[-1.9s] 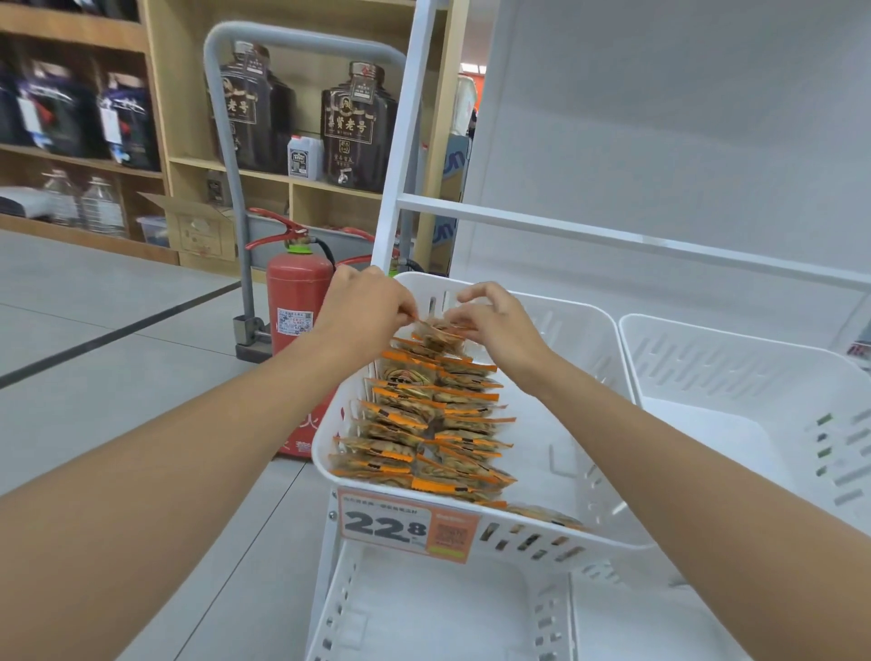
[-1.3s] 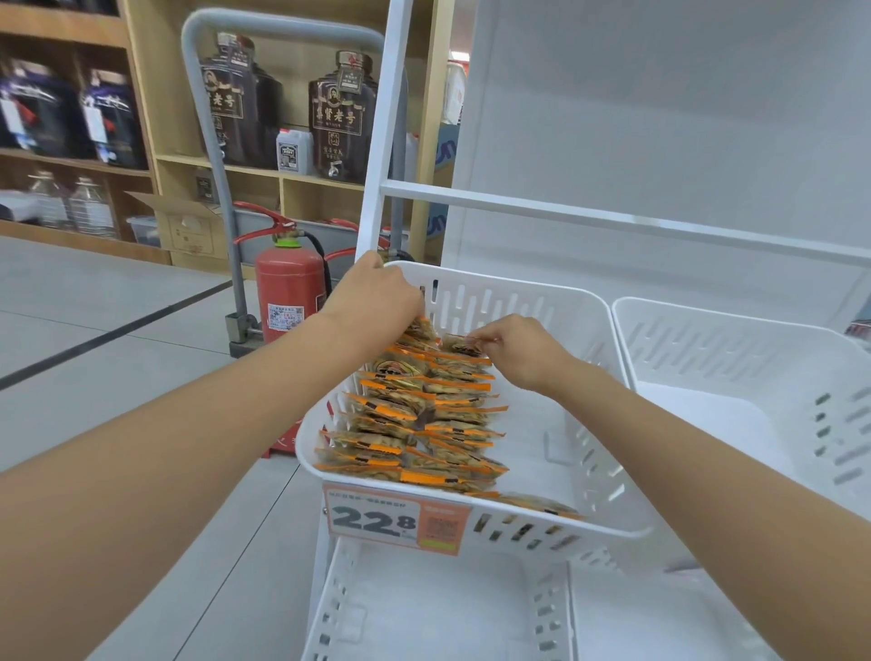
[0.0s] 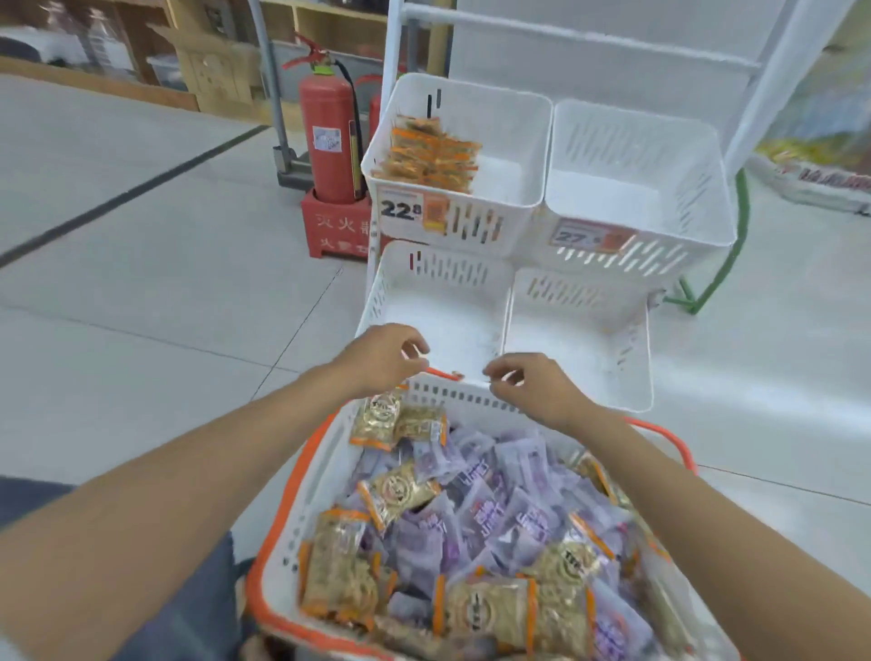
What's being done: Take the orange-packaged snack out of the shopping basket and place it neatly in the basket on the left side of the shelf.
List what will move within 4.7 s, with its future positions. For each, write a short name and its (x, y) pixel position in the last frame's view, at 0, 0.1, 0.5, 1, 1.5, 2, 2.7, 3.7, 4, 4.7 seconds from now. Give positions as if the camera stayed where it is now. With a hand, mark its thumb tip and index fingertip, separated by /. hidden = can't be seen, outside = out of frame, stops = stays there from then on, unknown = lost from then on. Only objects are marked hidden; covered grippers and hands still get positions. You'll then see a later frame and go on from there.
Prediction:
orange-edged snack packet: (378, 420) (378, 420) (377, 415) (381, 381) (325, 380) (339, 354) (354, 349) (422, 294) (464, 198) (490, 205)
orange-edged snack packet: (423, 427) (423, 427) (423, 427) (423, 427) (377, 424) (369, 385) (353, 389) (428, 295) (466, 184) (486, 192)
orange-edged snack packet: (397, 493) (397, 493) (397, 493) (397, 493) (397, 493) (397, 493) (437, 405) (441, 293) (476, 190) (489, 197)
left hand: (428, 363)/(425, 357) (403, 401)/(400, 393) (349, 423)/(354, 416) (385, 388)/(379, 381) (336, 373)/(336, 371) (381, 377)/(363, 365) (361, 392)/(350, 359) (456, 335)/(437, 282) (462, 242)/(460, 193) (444, 182)/(457, 175)
right hand: (496, 388)/(486, 380) (482, 434)/(473, 421) (422, 453)/(417, 420) (416, 367)/(406, 392) (370, 430)/(385, 431) (406, 380)/(407, 367) (430, 374)/(433, 385) (455, 271)/(468, 252) (477, 208)/(472, 180) (484, 208)/(484, 192)

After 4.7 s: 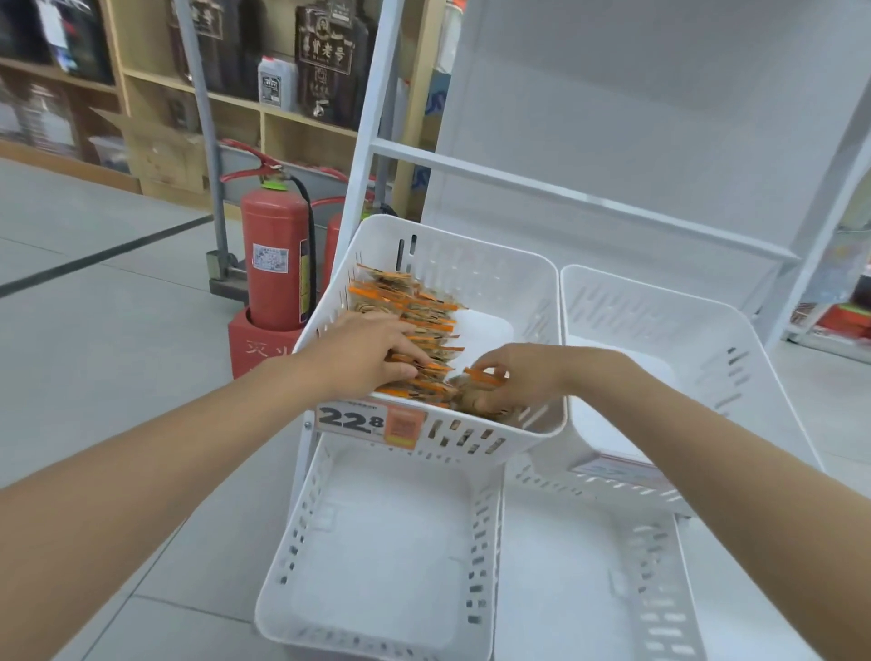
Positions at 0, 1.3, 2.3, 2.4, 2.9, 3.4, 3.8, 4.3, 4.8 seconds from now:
orange-edged snack packet: hidden outside outside outside outside outside outside outside (525, 323)
orange-edged snack packet: outside outside outside outside outside outside outside outside (530, 322)
left hand: (420, 368)/(436, 355) outside outside outside outside outside outside outside (472, 352)/(470, 288)
right hand: (474, 407)/(471, 372) outside outside outside outside outside outside outside/(529, 650) (535, 324)/(564, 302)

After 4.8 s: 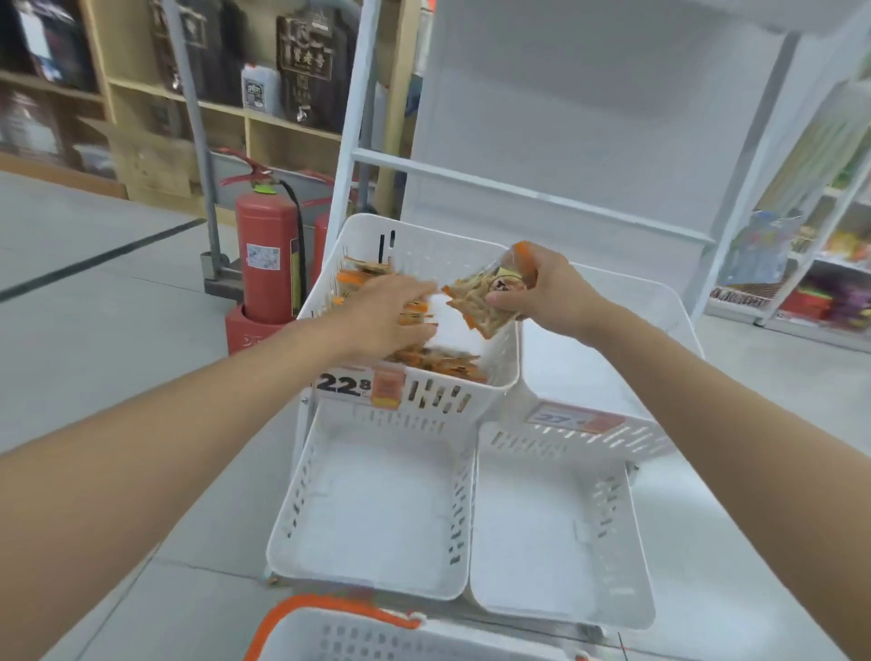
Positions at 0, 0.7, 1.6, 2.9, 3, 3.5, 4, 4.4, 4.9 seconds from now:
orange-edged snack packet: (480, 300) (443, 344) (450, 355) hidden hidden hidden hidden hidden hidden
orange-edged snack packet: (483, 298) (443, 339) (449, 348) hidden hidden hidden hidden hidden hidden
orange-edged snack packet: (489, 296) (439, 330) (447, 335) hidden hidden hidden hidden hidden hidden
left hand: (439, 325)/(438, 275) (403, 331)/(419, 311) (402, 317)/(410, 294) outside outside outside outside outside outside
right hand: (489, 300)/(508, 281) (419, 347)/(428, 318) (422, 343)/(431, 303) outside outside outside outside outside outside/(510, 659)

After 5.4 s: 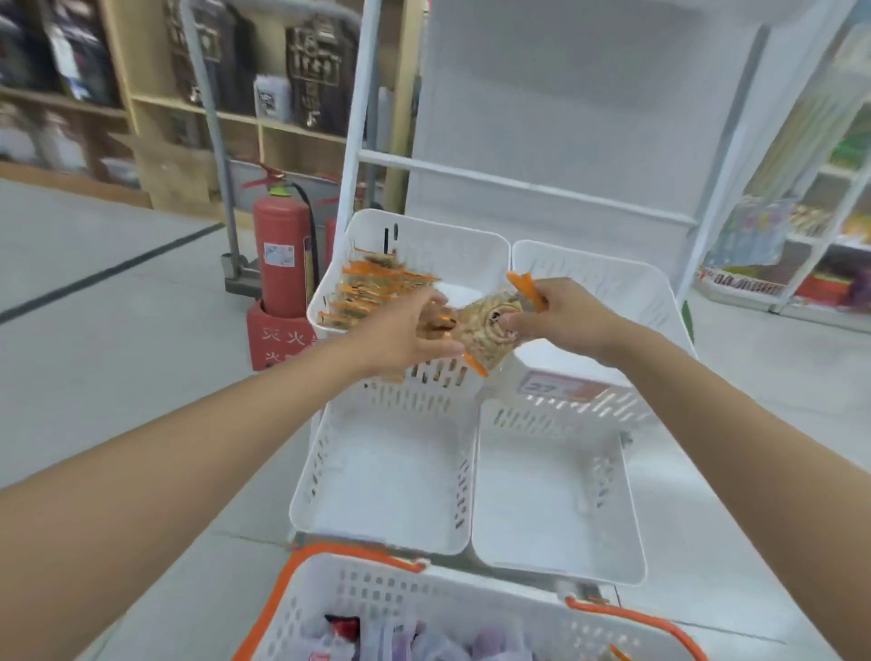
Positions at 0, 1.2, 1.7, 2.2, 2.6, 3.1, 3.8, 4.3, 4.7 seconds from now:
orange-edged snack packet: (486, 326) (444, 304) (445, 322) hidden hidden hidden hidden hidden hidden
orange-edged snack packet: (489, 327) (444, 300) (445, 317) hidden hidden hidden hidden hidden hidden
orange-edged snack packet: (493, 327) (442, 295) (445, 311) hidden hidden hidden hidden hidden hidden
orange-edged snack packet: outside outside outside outside outside outside (464, 530) (485, 260) (446, 292)
orange-edged snack packet: outside outside outside outside outside outside (480, 557) (491, 258) (446, 285)
left hand: (466, 351)/(453, 306) (411, 316)/(409, 283) (424, 383)/(425, 379) outside outside outside (495, 567)/(500, 509) (442, 291)/(431, 254) (417, 306)/(416, 282)
right hand: (497, 324)/(524, 328) (442, 310)/(438, 289) (478, 400)/(465, 384) outside outside outside (485, 530)/(478, 462) (494, 256)/(498, 235) (438, 296)/(442, 282)

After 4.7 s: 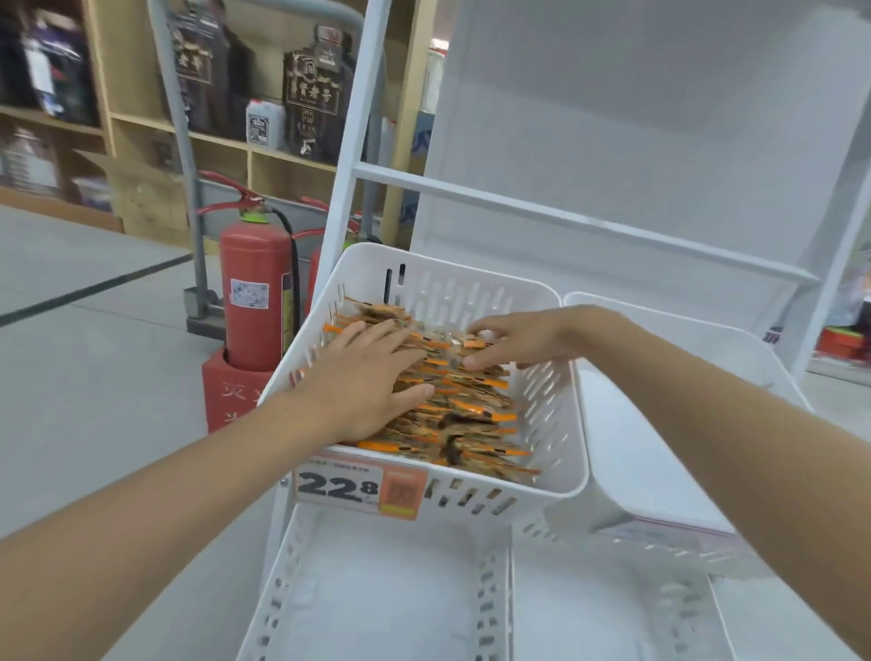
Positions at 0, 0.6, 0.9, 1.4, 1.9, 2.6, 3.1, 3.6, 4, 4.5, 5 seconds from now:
orange-edged snack packet: hidden hidden hidden hidden hidden hidden hidden outside hidden (576, 327) (424, 304)
orange-edged snack packet: outside outside outside outside outside outside outside outside outside (545, 326) (431, 306)
left hand: (434, 381)/(431, 342) (435, 383)/(432, 341) (434, 383)/(432, 342) (431, 378)/(432, 343) outside unknown
right hand: (462, 363)/(463, 340) (463, 369)/(476, 329) (457, 435)/(461, 372) (463, 433)/(475, 363) outside unknown

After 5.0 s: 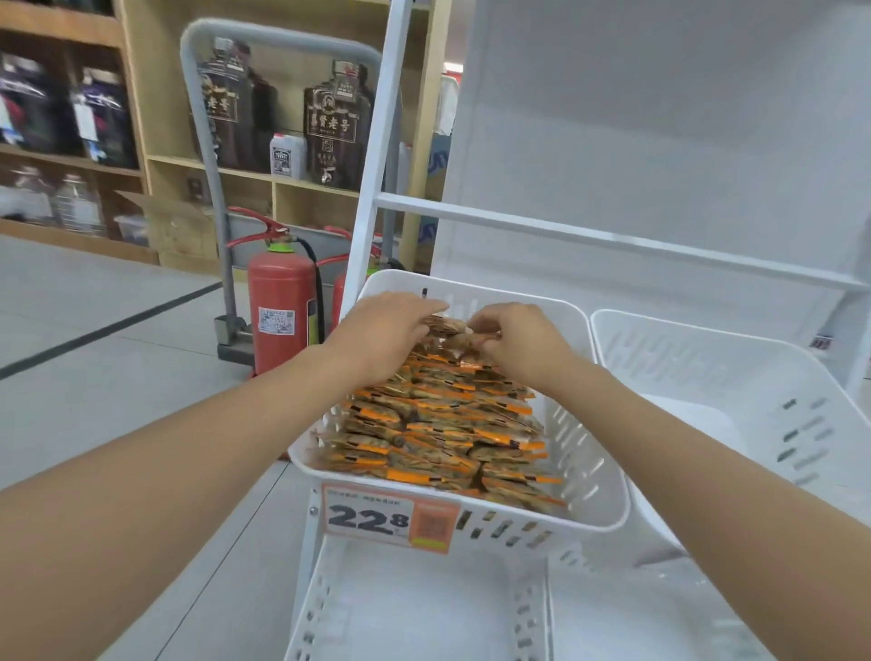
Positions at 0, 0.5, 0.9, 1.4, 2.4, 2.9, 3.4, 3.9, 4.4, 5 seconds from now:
left hand: (424, 321)/(446, 299) (392, 321)/(420, 325) (420, 332)/(427, 324) (370, 330)/(402, 326) outside unknown
right hand: (476, 339)/(466, 326) (470, 347)/(460, 337) (477, 350)/(472, 329) (458, 352)/(448, 355) outside unknown

